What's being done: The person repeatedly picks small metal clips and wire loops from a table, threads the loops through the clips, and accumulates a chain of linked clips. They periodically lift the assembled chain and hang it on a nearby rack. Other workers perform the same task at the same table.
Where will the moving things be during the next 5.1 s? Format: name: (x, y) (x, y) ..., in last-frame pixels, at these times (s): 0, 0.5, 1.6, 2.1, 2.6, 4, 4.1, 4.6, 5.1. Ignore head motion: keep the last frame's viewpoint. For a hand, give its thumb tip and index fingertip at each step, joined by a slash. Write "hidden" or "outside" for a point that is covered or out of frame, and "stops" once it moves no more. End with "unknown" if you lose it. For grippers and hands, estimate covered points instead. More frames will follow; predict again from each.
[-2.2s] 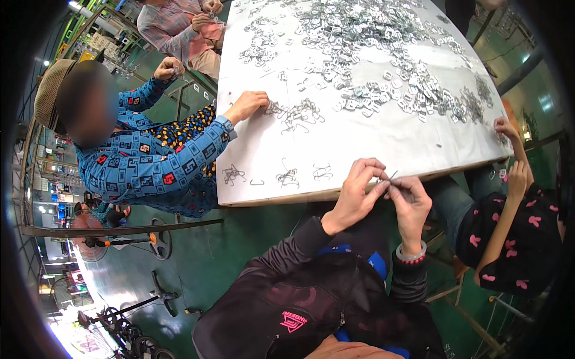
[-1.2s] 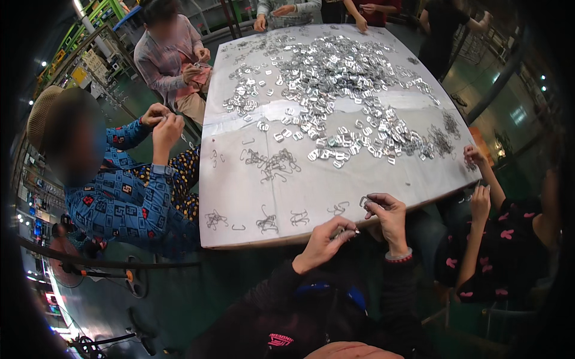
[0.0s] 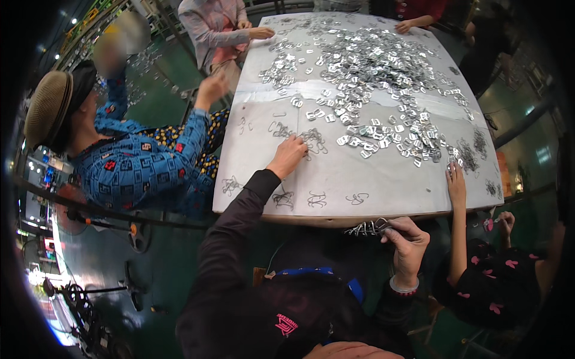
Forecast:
chain of linked metal clips: (369, 228) (372, 230) (356, 233) (360, 226) (381, 224) (376, 236) (389, 192) (383, 207) (422, 196)
small silver metal clip: hidden hidden (367, 139) (384, 178) (384, 210) hidden hidden hidden hidden
left hand: (306, 153)/(305, 150) (356, 188)/(357, 184) (355, 236)/(358, 233) (362, 224)/(365, 222) (374, 226)/(375, 221) (383, 224)/(385, 218) (388, 196)/(388, 192) (406, 188)/(409, 182) (405, 203)/(408, 193)
right hand: (387, 231)/(389, 222) (387, 228)/(391, 218) (366, 146)/(366, 140) (384, 182)/(384, 177) (388, 218)/(391, 209) (393, 226)/(395, 217) (395, 199)/(397, 191) (404, 196)/(405, 191) (425, 192)/(427, 187)

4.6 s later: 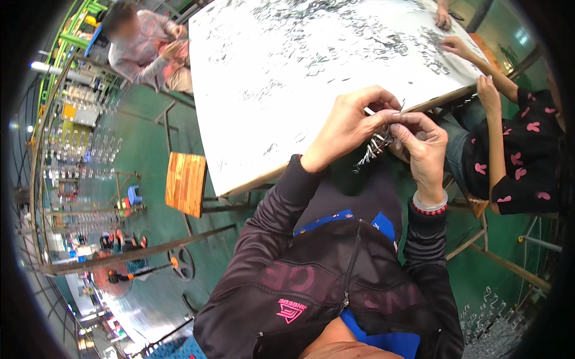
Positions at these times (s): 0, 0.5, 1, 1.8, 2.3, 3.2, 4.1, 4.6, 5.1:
chain of linked metal clips: (375, 146) (416, 116) (358, 171) hidden hidden hidden hidden hidden hidden
left hand: (392, 114)/(392, 106) (398, 131)/(397, 119) (413, 157)/(402, 148) (411, 148)/(411, 147) (400, 146)/(401, 143) (401, 140)/(402, 138) (359, 197)/(357, 191) (355, 182)/(354, 180) (369, 141)/(366, 138)
right hand: (394, 124)/(394, 118) (418, 110)/(418, 102) (419, 118)/(408, 105) unknown

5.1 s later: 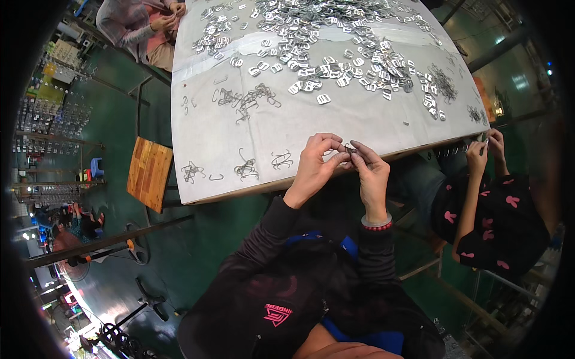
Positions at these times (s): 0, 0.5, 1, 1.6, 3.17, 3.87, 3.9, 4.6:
chain of linked metal clips: (349, 150) (353, 166) (346, 178) (364, 177) (354, 191) (360, 188) (359, 185) (328, 182)
small silver metal clip: hidden hidden (391, 98) (364, 168) hidden hidden hidden hidden
left hand: (343, 154)/(342, 151) (342, 162)/(341, 160) (346, 180)/(345, 177) (356, 182)/(356, 176) (288, 113)/(283, 112) (355, 193)/(354, 187) (354, 191)/(353, 185) (329, 187)/(328, 183)
right hand: (354, 154)/(351, 143) (368, 155)/(365, 142) (384, 95)/(385, 100) (371, 174)/(372, 165) (363, 194)/(364, 187) (361, 194)/(363, 190) (360, 192)/(361, 188) (333, 119)/(329, 110)

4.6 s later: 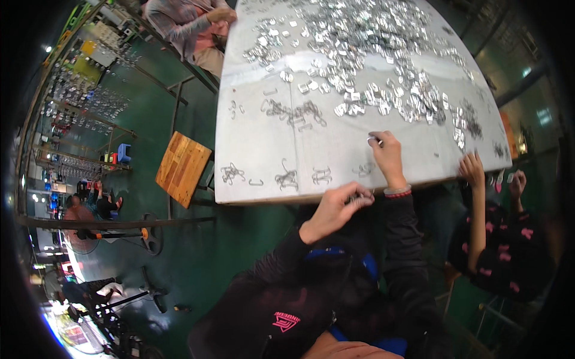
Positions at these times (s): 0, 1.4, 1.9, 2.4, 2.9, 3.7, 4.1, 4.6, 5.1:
chain of linked metal clips: (367, 197) (383, 206) (386, 206) (380, 200) (382, 200) (393, 203) (384, 205) (385, 210) (379, 215)
small silver metal clip: hidden hidden hidden hidden (391, 157) (394, 195) hidden hidden hidden
left hand: (367, 201)/(366, 198) (318, 138)/(317, 134) (385, 206)/(386, 200) (379, 203)/(381, 199) (386, 203)/(386, 198) (388, 211)/(386, 208) (321, 137)/(318, 128) (316, 136)/(316, 133) (380, 221)/(380, 215)
right hand: (373, 142)/(370, 133) (397, 202)/(401, 195) (393, 204)/(395, 198) (390, 126)/(391, 120) (398, 158)/(397, 150) (401, 202)/(403, 195) (400, 206)/(402, 200) (401, 209)/(402, 202) (389, 219)/(392, 212)

